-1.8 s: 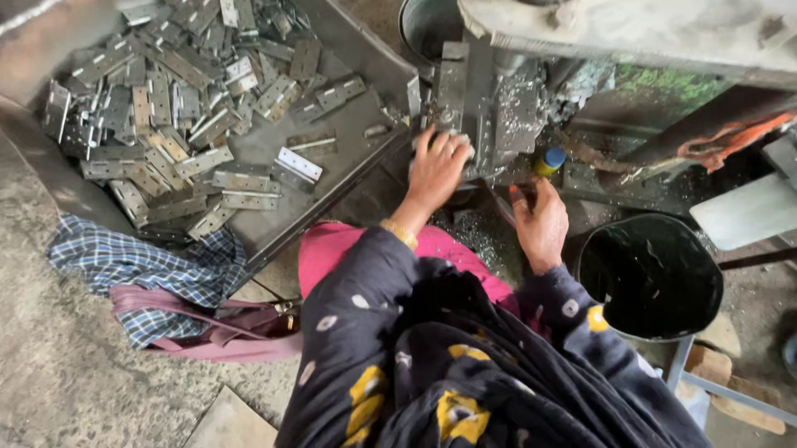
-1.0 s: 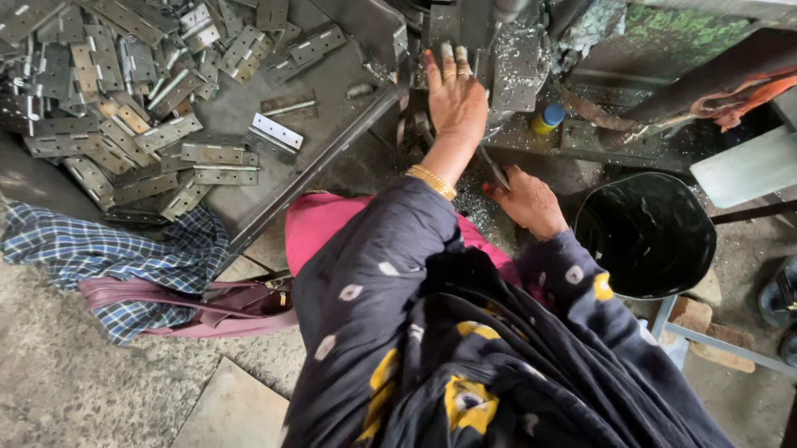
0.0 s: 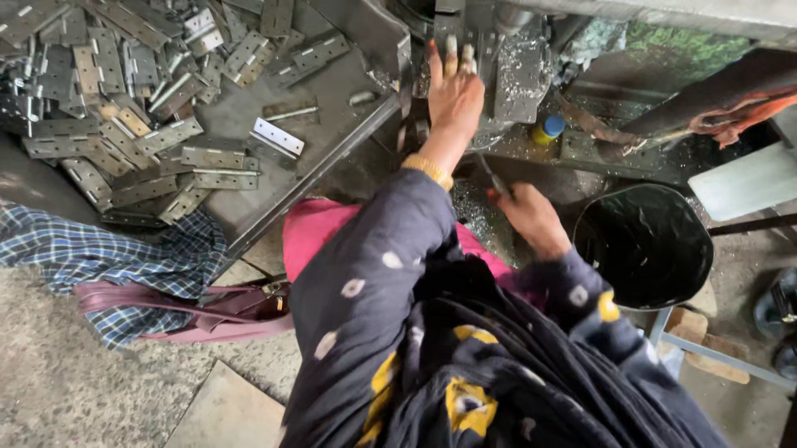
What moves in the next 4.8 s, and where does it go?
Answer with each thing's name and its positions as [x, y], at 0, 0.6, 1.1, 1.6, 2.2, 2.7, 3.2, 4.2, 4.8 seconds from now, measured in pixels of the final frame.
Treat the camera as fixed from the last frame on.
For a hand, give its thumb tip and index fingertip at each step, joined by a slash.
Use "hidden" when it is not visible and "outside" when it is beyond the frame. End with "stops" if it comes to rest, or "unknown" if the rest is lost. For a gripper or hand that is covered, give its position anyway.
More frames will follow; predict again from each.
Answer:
bent metal lever handle: [492, 174] [479, 197] [485, 176] [481, 177] [490, 179] [491, 185] [493, 170] [485, 181] [494, 178]
dark steel hinge: [474, 52] [463, 45] [477, 34] [477, 34] hidden hidden hidden hidden hidden
shiny steel hinge: [276, 142] [276, 142] [291, 128] [304, 114] [480, 79] [481, 80] [483, 64] [480, 35] hidden
left hand: [467, 87]/[466, 83] [474, 69]/[470, 43] [293, 110]/[278, 81] [306, 116]/[302, 94] [475, 121]/[465, 97] [474, 108]/[471, 86] [477, 103]/[473, 78] [470, 62]/[471, 36] [505, 75]/[512, 54]
right hand: [489, 207]/[501, 217] [488, 212]/[504, 213] [490, 213]/[500, 212] [485, 208]/[503, 211] [489, 197]/[509, 195] [493, 212]/[508, 216] [491, 204]/[503, 210] [482, 211]/[498, 212] [510, 178]/[525, 168]

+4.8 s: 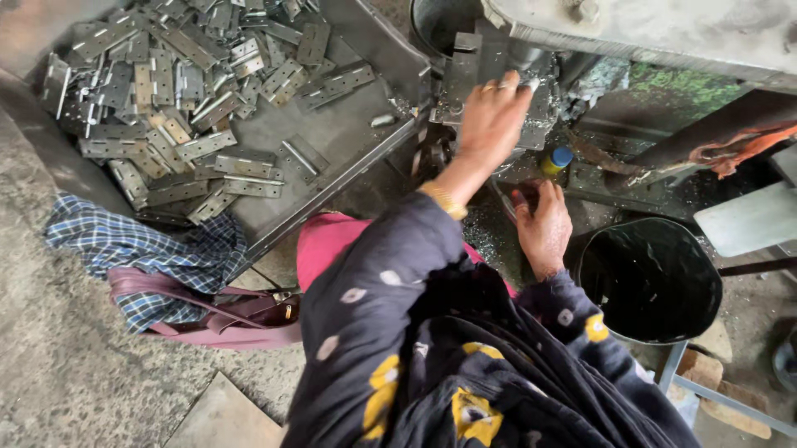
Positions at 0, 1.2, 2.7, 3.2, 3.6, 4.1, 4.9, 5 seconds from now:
bent metal lever handle: [502, 197] [495, 207] [501, 203] [518, 194] [502, 189] [501, 206] [495, 200] [493, 206]
shiny steel hinge: hidden [494, 91] [501, 76] [501, 76] hidden hidden hidden hidden
grey steel hinge: [347, 80] [347, 80] [358, 93] [349, 120] [484, 109] [496, 100] [493, 92] [491, 91]
grey steel hinge: [321, 95] [321, 95] hidden [348, 134] [329, 146] stops
left hand: [515, 103]/[522, 85] [490, 118]/[487, 97] [350, 98]/[347, 88] [331, 116]/[331, 117] [469, 118]/[475, 100] [491, 122]/[484, 107] [490, 116]/[487, 95] [489, 117]/[486, 98]
right hand: [517, 197]/[532, 188] [496, 220]/[510, 230] [523, 201]/[538, 198] [518, 207]/[541, 192] [504, 217]/[524, 198] [501, 226]/[518, 223] [496, 226]/[513, 234] [498, 224]/[514, 231]

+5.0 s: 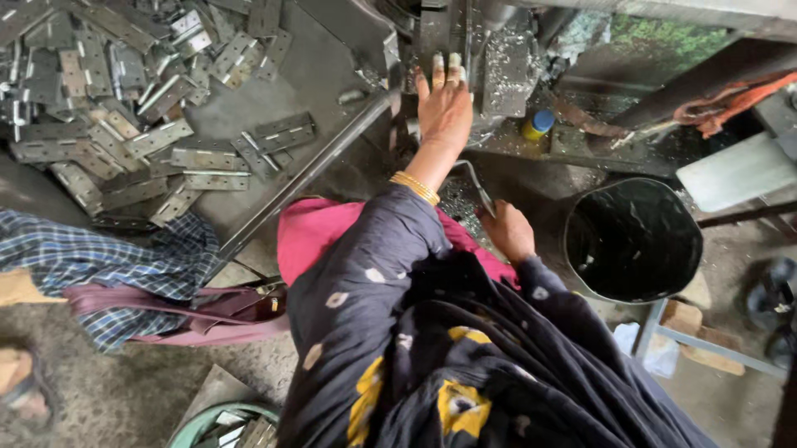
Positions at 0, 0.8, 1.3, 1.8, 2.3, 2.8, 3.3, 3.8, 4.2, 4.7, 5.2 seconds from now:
bent metal lever handle: [478, 184] [485, 186] [496, 180] [494, 174] [486, 187] [483, 183] [485, 184] [487, 180] [488, 181] [487, 175] [482, 170]
grey steel hinge: [467, 62] [481, 42] [490, 111] [478, 105] [478, 84] [470, 76] [469, 65] [472, 52] [469, 55] [457, 42] [457, 42]
left hand: [468, 91]/[463, 70] [469, 58]/[467, 32] [480, 124]/[478, 104] [470, 125]/[463, 105] [467, 110]/[465, 85] [470, 107]/[466, 83] [463, 104]/[465, 92] [469, 91]/[464, 74] [465, 84]/[463, 59] [405, 99]/[409, 81] [308, 139]/[288, 117]
right hand: [484, 203]/[501, 208] [485, 210]/[503, 215] [509, 173]/[531, 155] [509, 176]/[521, 161] [492, 210]/[507, 210] [484, 211]/[501, 215] [487, 212]/[501, 219] [493, 216]/[494, 219] [487, 205]/[506, 208] [502, 186]/[520, 172] [494, 184]/[513, 163]

